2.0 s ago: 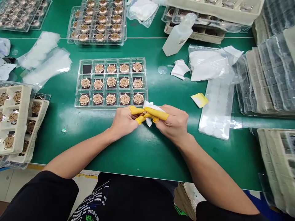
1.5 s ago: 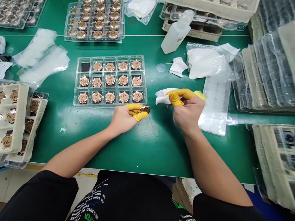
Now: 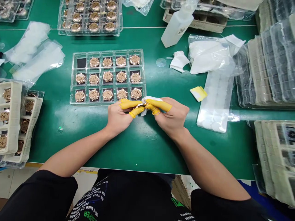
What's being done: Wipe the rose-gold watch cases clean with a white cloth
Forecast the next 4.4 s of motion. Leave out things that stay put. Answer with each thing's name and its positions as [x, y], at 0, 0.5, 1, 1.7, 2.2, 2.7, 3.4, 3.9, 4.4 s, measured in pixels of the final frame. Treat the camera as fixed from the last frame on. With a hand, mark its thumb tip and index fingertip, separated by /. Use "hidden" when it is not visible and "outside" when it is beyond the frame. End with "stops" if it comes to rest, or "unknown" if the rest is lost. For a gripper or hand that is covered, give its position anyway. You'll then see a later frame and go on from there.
white wiping cloth: [148, 103] [150, 106] [148, 104] [152, 101] [148, 102] [146, 102] [149, 104] [170, 89] [161, 90]
rose-gold watch case: [141, 106] [138, 100] [140, 107] [141, 101] [141, 107] [139, 108] [138, 99] [141, 102] hidden
left hand: [143, 109]/[143, 104] [146, 105]/[137, 98] [141, 112]/[144, 104] [148, 106]/[141, 99] [143, 110]/[144, 103] [141, 110]/[144, 103] [143, 103]/[138, 97] [144, 102]/[139, 96] unknown
right hand: [152, 106]/[146, 103] [154, 103]/[154, 100] [149, 106]/[143, 103] [153, 104]/[152, 100] [155, 107]/[146, 102] [152, 108]/[142, 104] [148, 101]/[148, 95] [175, 86]/[174, 81] [167, 84]/[168, 79]

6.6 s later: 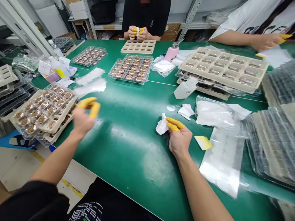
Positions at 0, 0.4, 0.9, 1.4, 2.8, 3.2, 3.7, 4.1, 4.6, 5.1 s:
white wiping cloth: [162, 125] [161, 127] [165, 123] [188, 123] [210, 70] [192, 81] [190, 86] [150, 126] [155, 128] [152, 128]
clear plastic tray of watch cases: [136, 68] [134, 67] [129, 104] [140, 117] [134, 100] stops
rose-gold watch case: [119, 75] [117, 95] [115, 120] [138, 141] [150, 119] [150, 118] [140, 114] [144, 128] [147, 128] [145, 125]
rose-gold watch case: hidden hidden [115, 110] [139, 112] stops
rose-gold watch case: hidden hidden [116, 103] [127, 121] [129, 109] stops
left hand: [99, 103]/[95, 98] [128, 74]/[125, 73] [130, 121]/[124, 121] [183, 188]/[188, 187] [153, 119]/[150, 116] [153, 121]/[154, 118] [147, 117]/[145, 114] [146, 131]/[149, 128] [144, 131]/[150, 128] [145, 129]/[147, 125]
right hand: [168, 125]/[169, 118] [165, 128]/[166, 122] [172, 126]/[174, 119] [195, 127]/[198, 122] [193, 85]/[199, 78] [187, 91]/[191, 80] [185, 96]/[188, 91] [149, 133]/[147, 128] [158, 134]/[148, 129] [153, 128]/[152, 127]

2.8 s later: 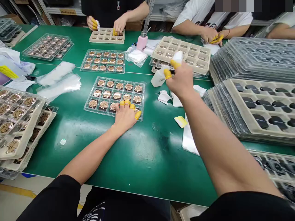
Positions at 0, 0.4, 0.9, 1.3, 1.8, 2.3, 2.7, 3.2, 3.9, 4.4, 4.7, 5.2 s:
white wiping cloth: [177, 59] [164, 71] [166, 75] [138, 121] [143, 121] [140, 122] [142, 119] [146, 121] [151, 117] [141, 120] stops
rose-gold watch case: [136, 112] [136, 112] [127, 110] [132, 123] [135, 123] [134, 120] [132, 121] [135, 118] [132, 117] [131, 122] [133, 121] [131, 116]
left hand: [139, 112]/[135, 110] [139, 114]/[139, 110] [134, 112]/[131, 109] [135, 126]/[137, 122] [133, 126]/[138, 122] [134, 124]/[134, 119] [136, 125]/[137, 120] [136, 123]/[135, 118] [137, 123]/[134, 118] [136, 127]/[137, 123] [135, 125]/[135, 119] [136, 121]/[131, 116]
right hand: [166, 74]/[169, 67] [162, 80]/[163, 69] [163, 86]/[164, 80] [139, 127]/[136, 122] [146, 126]/[137, 123] [141, 121]/[140, 120] [143, 124]/[136, 121] [143, 122]/[140, 121] [152, 114]/[151, 116] [140, 125]/[135, 122] [143, 124]/[137, 122] [141, 121]/[141, 121]

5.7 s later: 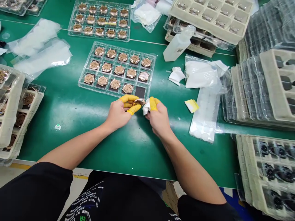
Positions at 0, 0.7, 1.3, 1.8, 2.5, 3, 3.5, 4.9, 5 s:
white wiping cloth: [147, 107] [178, 96] [170, 104] [150, 110] [143, 109] [143, 109] hidden [142, 110] [141, 112]
rose-gold watch case: [140, 102] [141, 92] stops
rose-gold watch case: [128, 88] [128, 90] [127, 91] [140, 107] [139, 106] [140, 104] [139, 109] [138, 104] [137, 105]
left hand: [140, 108]/[139, 99] [144, 89]/[138, 82] [125, 94]/[127, 88] [147, 113]/[141, 107] [141, 110]/[141, 103] [145, 110]/[140, 103] [139, 109]/[139, 106] [143, 108]/[140, 103] [142, 109]/[139, 104]
right hand: [149, 99]/[149, 109] [184, 93]/[180, 88] [180, 102]/[167, 96] [151, 110]/[151, 103] [151, 106]/[144, 105] [150, 106]/[145, 104] unknown

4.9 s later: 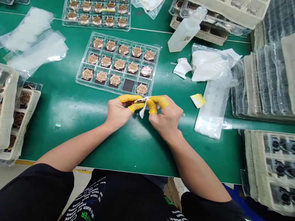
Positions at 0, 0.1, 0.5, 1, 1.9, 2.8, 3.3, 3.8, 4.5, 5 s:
white wiping cloth: [144, 107] [143, 109] [154, 97] [147, 100] [156, 98] [163, 99] [156, 99] [157, 98] [162, 95] [171, 94]
rose-gold watch case: [141, 101] [139, 102] [141, 99] [139, 96] [132, 84] [129, 86] hidden hidden [128, 85] [128, 85]
rose-gold watch case: [115, 80] [115, 80] [115, 80] [115, 80] [115, 80] [115, 80] [115, 80] [115, 80] [115, 82] [116, 74]
left hand: [146, 105]/[142, 99] [145, 105]/[142, 100] [148, 105]/[142, 97] [147, 102]/[141, 95] [134, 89]/[132, 78] [128, 84]/[127, 74] [138, 83]/[139, 81] [138, 89]/[138, 84] [111, 81]/[108, 74] [113, 78]/[114, 72]
right hand: [151, 102]/[147, 102] [148, 101]/[146, 105] [156, 102]/[156, 97] [150, 98]/[146, 98] [163, 93]/[159, 96] [170, 91]/[170, 87] [161, 90]/[163, 85] [163, 88]/[164, 84] [165, 94]/[168, 87] [168, 97]/[169, 90]

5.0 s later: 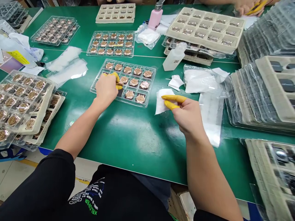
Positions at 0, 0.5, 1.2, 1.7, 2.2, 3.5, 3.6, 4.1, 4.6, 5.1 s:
white wiping cloth: [164, 101] [147, 105] [148, 108] [146, 105] [150, 107] [145, 106] [148, 105] [148, 108] [148, 108] [144, 105]
rose-gold watch case: [119, 85] [140, 113] [142, 108] [141, 110] [140, 106] [139, 108] [139, 106] [138, 104] [141, 109] [138, 107]
left hand: [119, 88]/[120, 85] [145, 115]/[145, 112] [141, 111]/[143, 107] [141, 113]/[144, 110] [142, 111]/[141, 106] [143, 111]/[142, 108] [143, 110]/[141, 107] [140, 108]/[137, 104] [143, 114]/[144, 109] [143, 112]/[142, 107]
right hand: [162, 103]/[162, 98] [149, 111]/[144, 108] [152, 109]/[147, 109] [149, 112]/[142, 111] [151, 105]/[149, 107] [150, 111]/[142, 106] [152, 111]/[145, 106] [149, 104]/[148, 109] [147, 107]/[144, 107] [142, 107]/[141, 105]

